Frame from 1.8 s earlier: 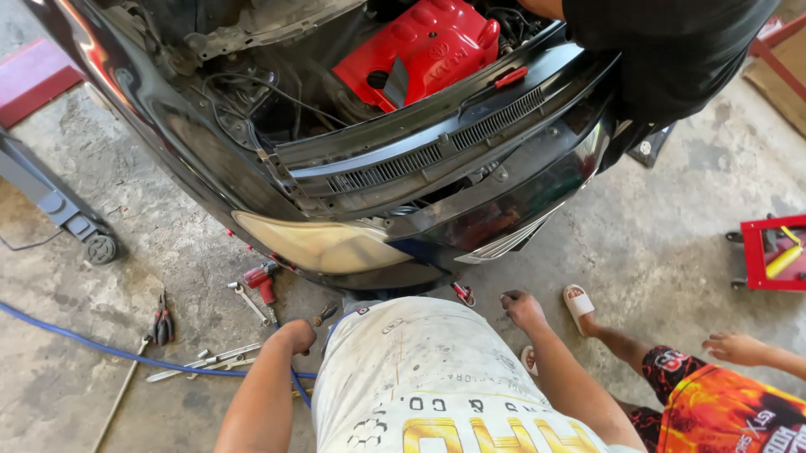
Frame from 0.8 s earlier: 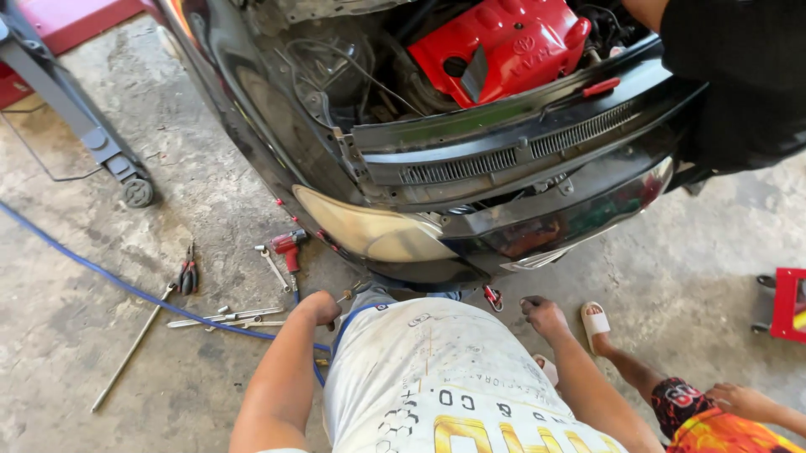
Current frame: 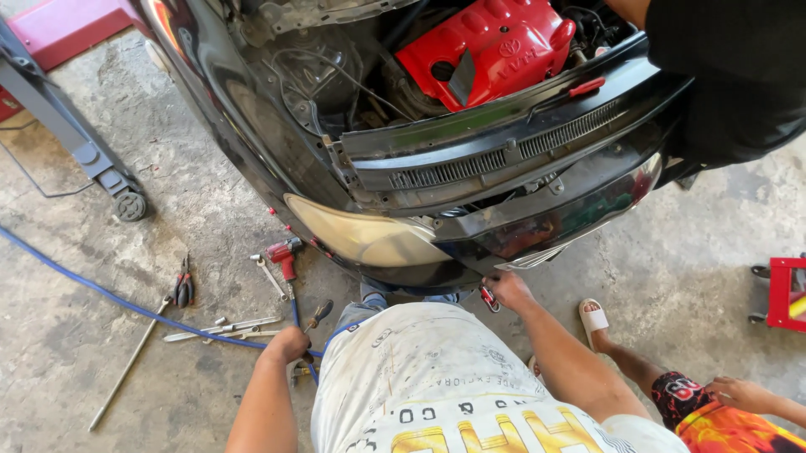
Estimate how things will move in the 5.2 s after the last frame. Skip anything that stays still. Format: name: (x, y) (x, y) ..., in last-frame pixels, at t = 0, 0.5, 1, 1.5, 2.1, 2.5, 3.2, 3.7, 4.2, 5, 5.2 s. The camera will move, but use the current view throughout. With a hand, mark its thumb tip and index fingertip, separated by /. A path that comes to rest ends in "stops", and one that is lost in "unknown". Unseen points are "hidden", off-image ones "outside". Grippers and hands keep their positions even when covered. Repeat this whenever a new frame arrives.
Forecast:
black-handled screwdriver: (320, 313) (316, 305) (322, 298) (321, 296) (323, 301) (323, 298) (322, 299) (324, 297) (325, 298) (326, 301) (318, 296)
left hand: (298, 344)/(295, 352) (300, 336)/(295, 338) (301, 326)/(303, 339) (300, 326)/(304, 338) (303, 328)/(298, 332) (301, 331)/(301, 336) (303, 327)/(306, 338) (302, 323)/(306, 336) (303, 323)/(307, 338) (303, 338)/(300, 340) (302, 328)/(294, 332)

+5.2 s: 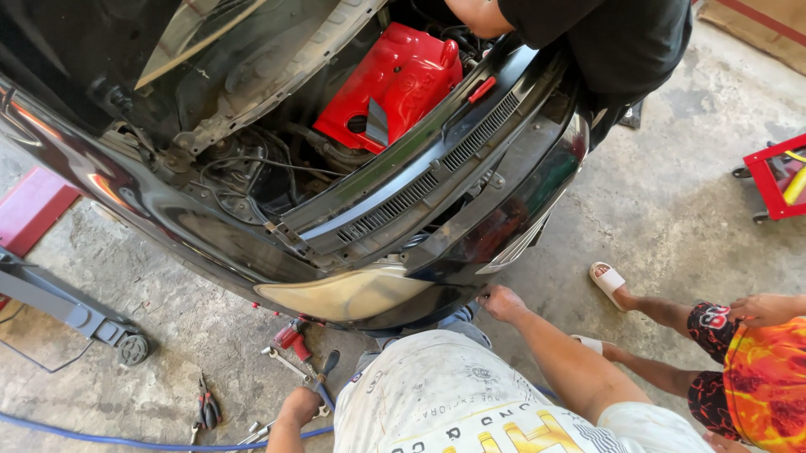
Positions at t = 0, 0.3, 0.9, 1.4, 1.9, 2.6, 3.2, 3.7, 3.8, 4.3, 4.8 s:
black-handled screwdriver: (329, 365) (321, 361) (327, 361) (326, 358) (313, 358) (275, 332) (383, 408) (318, 405) (290, 382) stops
left hand: (322, 403)/(316, 409) (312, 395)/(311, 401) (323, 388)/(316, 395) (320, 389)/(313, 397) (311, 384)/(307, 388) (291, 354)/(295, 356) (377, 408)/(384, 418) (322, 419)/(326, 432) (327, 425)/(332, 436) (318, 430)/(319, 438) (301, 439)/(305, 447)
right hand: (477, 299)/(478, 295) (476, 299)/(481, 298) (477, 298)/(482, 297) (479, 300)/(480, 298) (476, 303)/(478, 302) (447, 258)/(446, 257) (441, 262)/(437, 262) (461, 277)/(464, 271) (455, 278)/(461, 271) (434, 298)/(442, 291) (432, 298)/(436, 291)

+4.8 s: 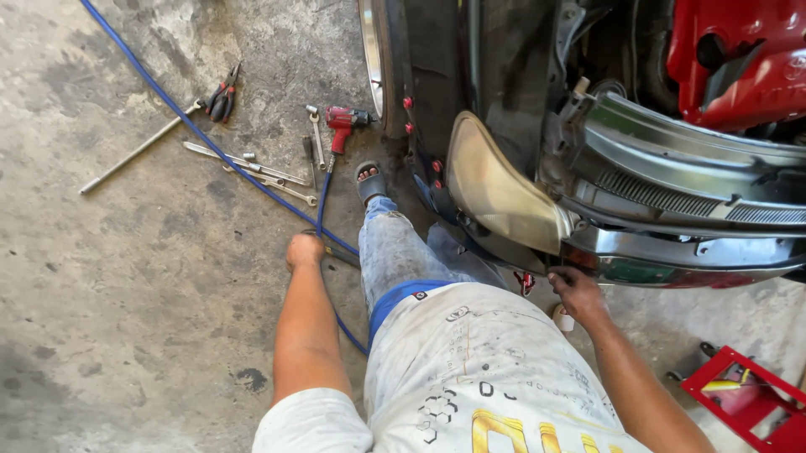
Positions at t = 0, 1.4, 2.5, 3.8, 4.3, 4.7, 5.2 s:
red-handled clip remover tool: hidden outside hidden (485, 225) (472, 216) (465, 215) (464, 212)
left hand: (313, 238)/(308, 242) (587, 247)/(559, 215) (544, 229)/(550, 225) (504, 243)/(484, 245) (485, 236)/(469, 231) (482, 233)/(459, 226) (479, 230)/(460, 226)
right hand: (550, 278)/(551, 271) outside (630, 274)/(625, 258) (675, 253)/(661, 246) stops

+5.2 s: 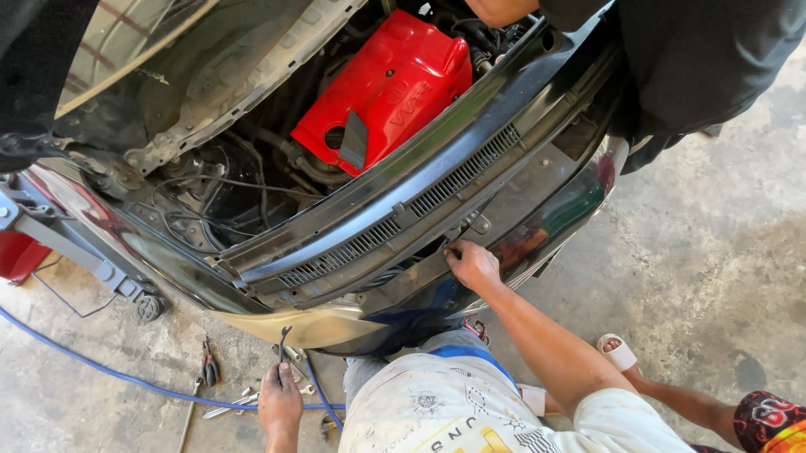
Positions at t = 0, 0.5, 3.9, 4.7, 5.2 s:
red-handled clip remover tool: (281, 355) (277, 354) (254, 378) (276, 383) (260, 378)
left hand: (283, 365)/(284, 368) (280, 363)/(285, 363) (258, 378)/(272, 379) (285, 385)/(287, 390) (265, 378)/(267, 382)
right hand: (446, 252)/(449, 250) (447, 250)/(450, 247) (367, 431)/(333, 426) (467, 233)/(502, 206) (485, 222)/(512, 202)

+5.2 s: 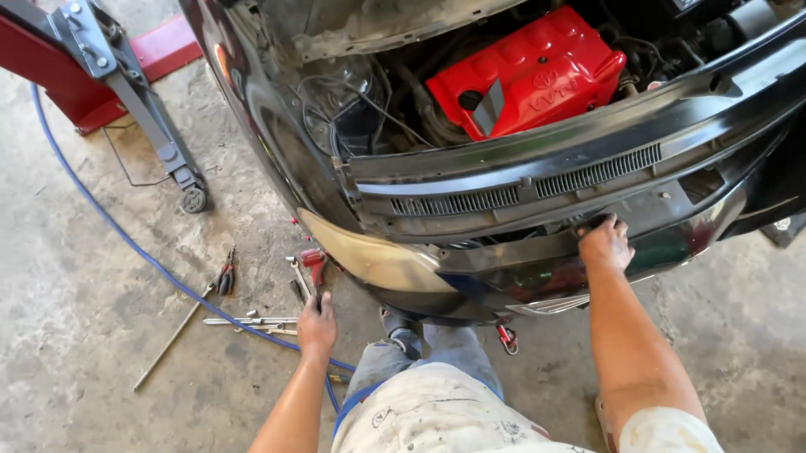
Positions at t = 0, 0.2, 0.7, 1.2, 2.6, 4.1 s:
red-handled clip remover tool: (317, 292) (308, 238) (301, 124) (307, 120) (308, 112) (309, 113)
left hand: (325, 293)/(320, 299) (327, 246)/(313, 241) (319, 152)/(290, 113) (323, 148)/(290, 110) (321, 143)/(288, 102) (321, 143)/(288, 103)
right hand: (579, 229)/(611, 220) (572, 234)/(611, 218) (573, 236)/(612, 219) stops

